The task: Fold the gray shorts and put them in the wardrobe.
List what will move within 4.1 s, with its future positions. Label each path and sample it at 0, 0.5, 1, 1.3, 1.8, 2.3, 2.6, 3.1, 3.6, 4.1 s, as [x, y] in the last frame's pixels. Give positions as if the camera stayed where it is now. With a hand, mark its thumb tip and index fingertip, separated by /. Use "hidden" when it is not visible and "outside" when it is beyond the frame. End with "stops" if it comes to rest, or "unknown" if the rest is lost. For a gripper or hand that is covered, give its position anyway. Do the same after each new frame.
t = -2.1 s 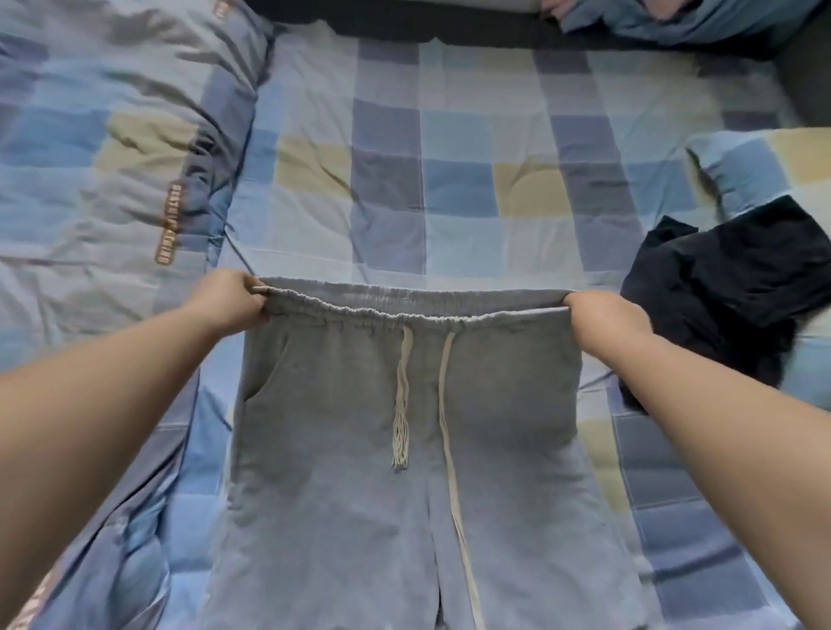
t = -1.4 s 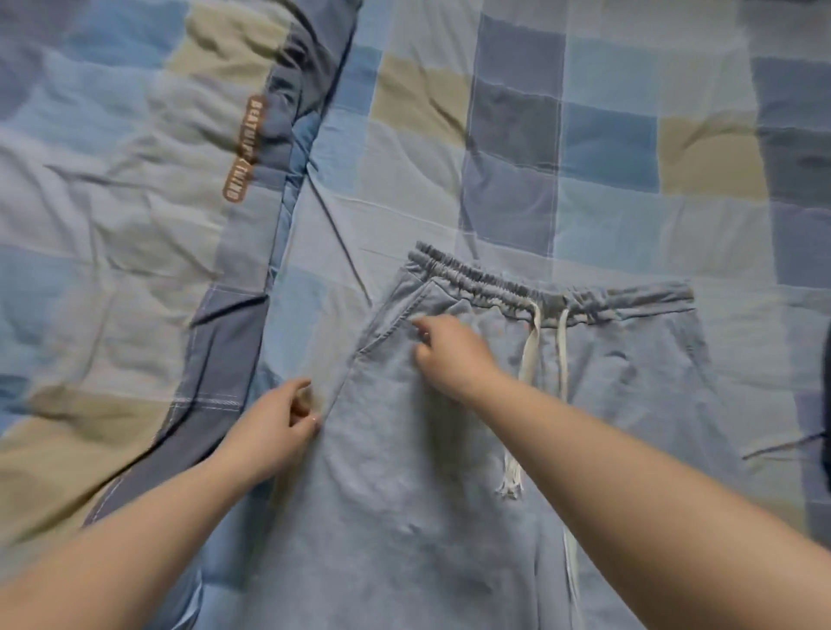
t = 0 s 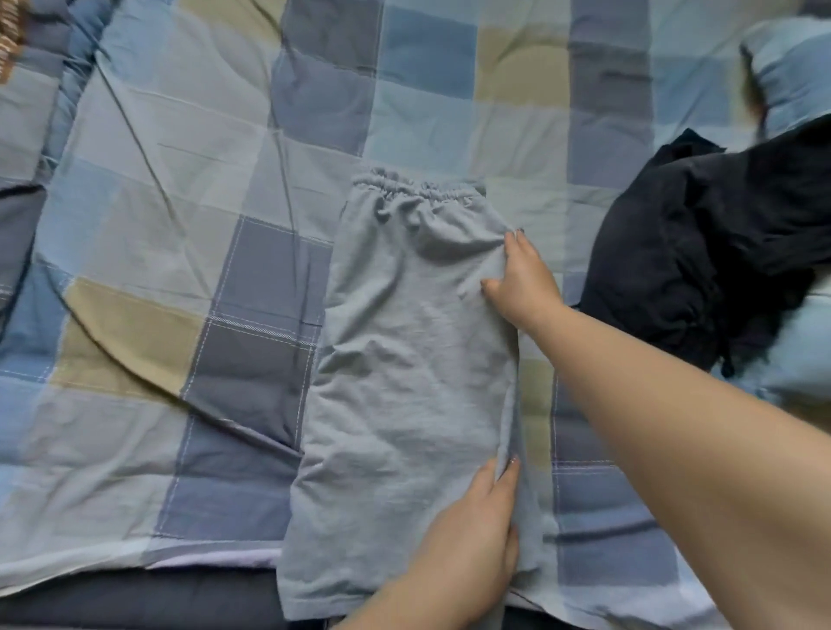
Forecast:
gray drawstring shorts: [409, 390] [430, 369] [431, 375] [429, 375] [428, 393] [427, 400] [429, 401] [436, 332] [426, 280] [425, 277]
left hand: [514, 515]/[520, 443] [374, 500]/[372, 473] [326, 554]/[320, 552] [347, 563]/[349, 556] [320, 575]/[335, 577] [320, 593]/[328, 594] [303, 554]/[308, 555] [314, 295]/[319, 292] [306, 235]/[297, 229] [338, 329]/[338, 333]
right hand: [485, 274]/[513, 226] [508, 469]/[515, 455] [522, 516]/[519, 512] [529, 541]/[535, 525] [549, 544]/[556, 581] [537, 554]/[536, 568] [548, 518]/[551, 513] [571, 304]/[563, 299] [536, 249]/[544, 238] [500, 347]/[503, 346]

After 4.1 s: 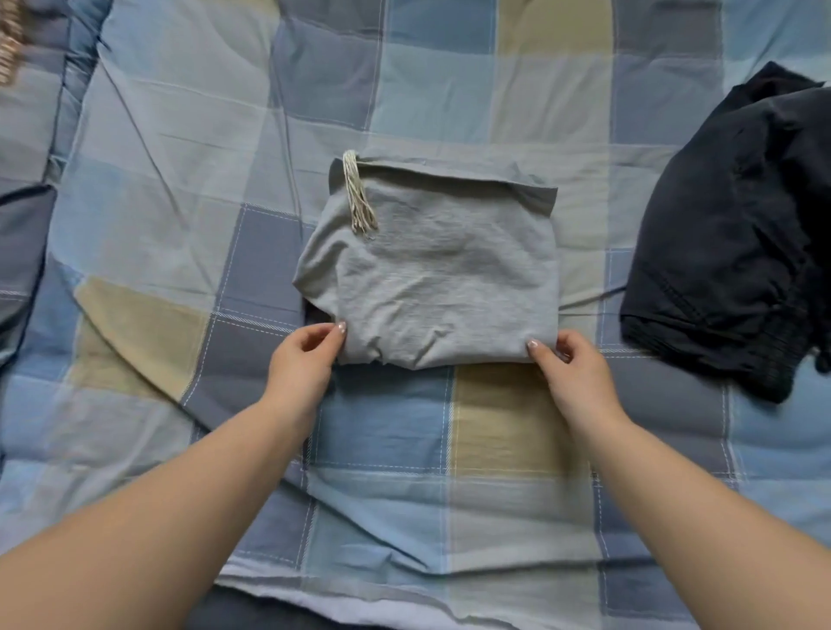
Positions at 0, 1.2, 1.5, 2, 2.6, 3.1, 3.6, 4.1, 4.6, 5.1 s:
gray drawstring shorts: [439, 262] [431, 322] [412, 434] [417, 474] [415, 446] [420, 451] [477, 591] hidden hidden hidden
left hand: [343, 323]/[343, 327] [317, 381]/[314, 399] [290, 522]/[284, 537] [319, 418]/[300, 395] [325, 320]/[313, 315] [346, 463]/[328, 435] [381, 553]/[377, 500] unknown
right hand: [528, 340]/[531, 339] [544, 406]/[544, 411] [529, 552]/[528, 563] [524, 417]/[540, 369] [538, 344]/[539, 341] [508, 454]/[514, 445] [594, 572]/[575, 536] unknown

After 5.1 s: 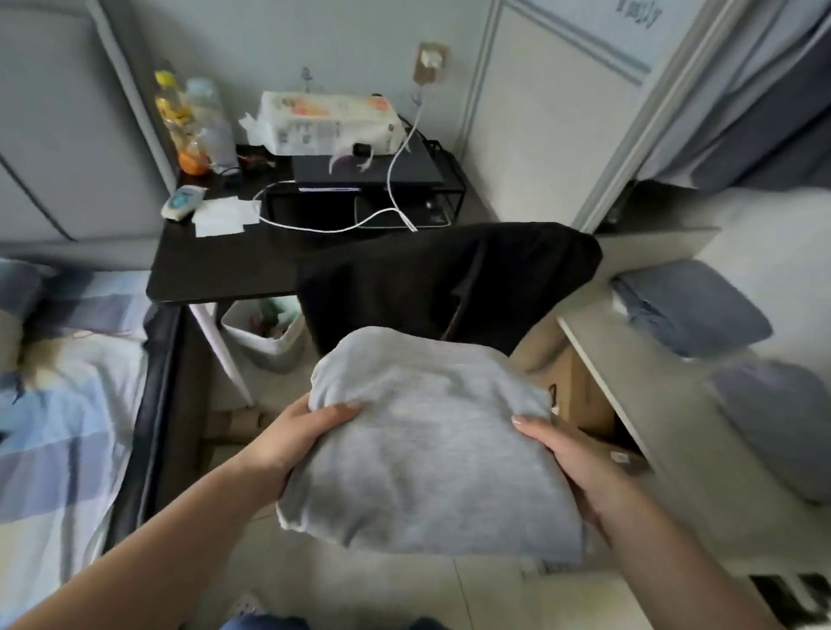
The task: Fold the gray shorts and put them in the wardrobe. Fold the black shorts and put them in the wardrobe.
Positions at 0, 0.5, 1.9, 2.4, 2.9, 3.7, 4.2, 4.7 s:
gray drawstring shorts: [431, 448] [646, 433] outside [818, 401] outside outside hidden hidden
left hand: [362, 405]/[361, 394] [604, 374]/[593, 368] outside/[830, 360] [751, 389]/[743, 372] [761, 364]/[758, 353] [730, 218]/[737, 209] [548, 203]/[549, 193] [296, 268]/[294, 256]
right hand: [507, 419]/[493, 412] [719, 444]/[677, 443] outside outside outside [799, 237]/[806, 225] [607, 189]/[605, 180] [380, 218]/[368, 209]

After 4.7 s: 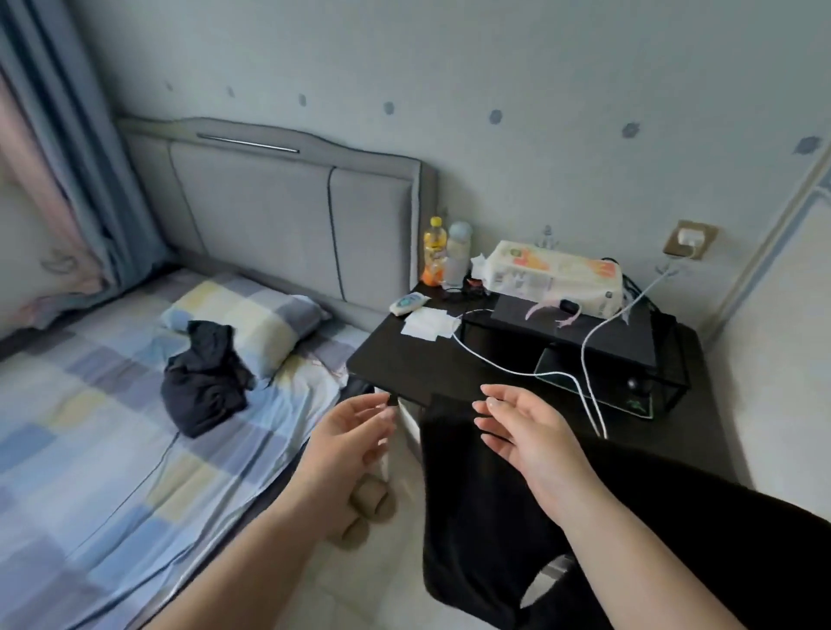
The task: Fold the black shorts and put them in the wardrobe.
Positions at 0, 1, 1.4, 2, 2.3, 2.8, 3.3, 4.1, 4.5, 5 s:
black cargo shorts: [204, 379] [204, 379] [204, 379] [204, 379] [201, 377] [191, 362] [130, 363] outside outside outside
left hand: [392, 414]/[395, 404] [92, 358]/[95, 354] [173, 333]/[172, 333] [212, 364]/[219, 358] [222, 365]/[217, 358] [162, 348]/[153, 342] [36, 361]/[29, 363] outside outside outside
right hand: [489, 403]/[480, 389] [180, 328]/[172, 325] [226, 328]/[221, 326] [234, 394]/[240, 393] [225, 402]/[233, 400] [220, 378]/[218, 383] [182, 351]/[181, 338] [51, 365]/[40, 356] [57, 353]/[44, 346] [44, 324]/[36, 329]

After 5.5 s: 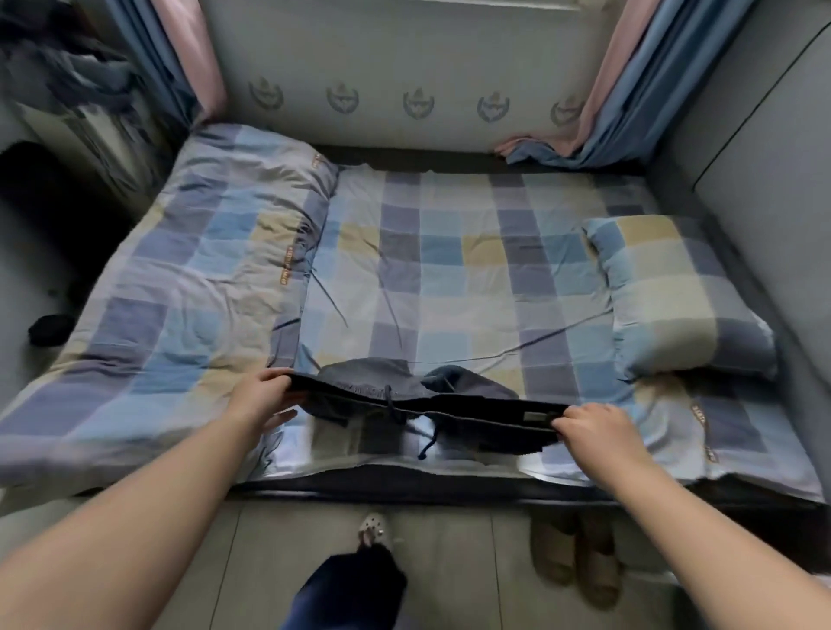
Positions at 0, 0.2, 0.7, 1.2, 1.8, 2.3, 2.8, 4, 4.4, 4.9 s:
black cargo shorts: [422, 405] [432, 477] [430, 408] [412, 362] [400, 354] [400, 354] [405, 347] [464, 375] stops
left hand: [283, 386]/[298, 375] [278, 423]/[289, 418] [313, 319]/[321, 322] [351, 269]/[352, 278] [328, 321]/[321, 320] [324, 391]/[326, 369] [346, 390]/[349, 369] [503, 419]/[506, 404] [435, 465]/[422, 465] [438, 445]/[437, 450]
right hand: [568, 434]/[558, 430] [592, 489]/[582, 482] [570, 347]/[566, 351] [514, 302]/[505, 305] [419, 313]/[414, 306] [322, 348]/[329, 332] [340, 335]/[348, 328] [509, 387]/[514, 379] [522, 436]/[519, 440] [515, 433]/[514, 447]

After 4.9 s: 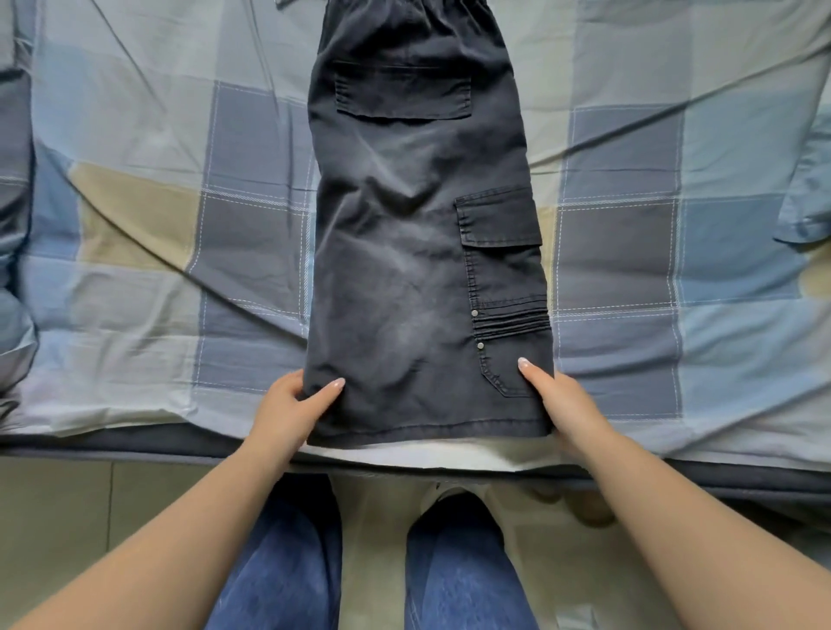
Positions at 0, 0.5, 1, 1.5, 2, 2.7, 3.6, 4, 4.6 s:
black cargo shorts: [422, 221] [411, 243] [413, 243] [412, 248] [412, 199] [401, 82] [409, 106] [405, 108] [394, 307]
left hand: [340, 382]/[340, 389] [323, 394]/[327, 406] [315, 377]/[318, 367] [312, 428]/[311, 450] [254, 321]/[255, 311] outside [276, 199]/[284, 205] [295, 193]/[293, 194] [274, 419]/[274, 423]
right hand: [509, 362]/[505, 376] [512, 384]/[514, 414] [534, 392]/[523, 413] [532, 399]/[526, 409] [562, 339]/[560, 323] outside [524, 185]/[525, 183] [512, 169]/[512, 180] [494, 397]/[493, 398]

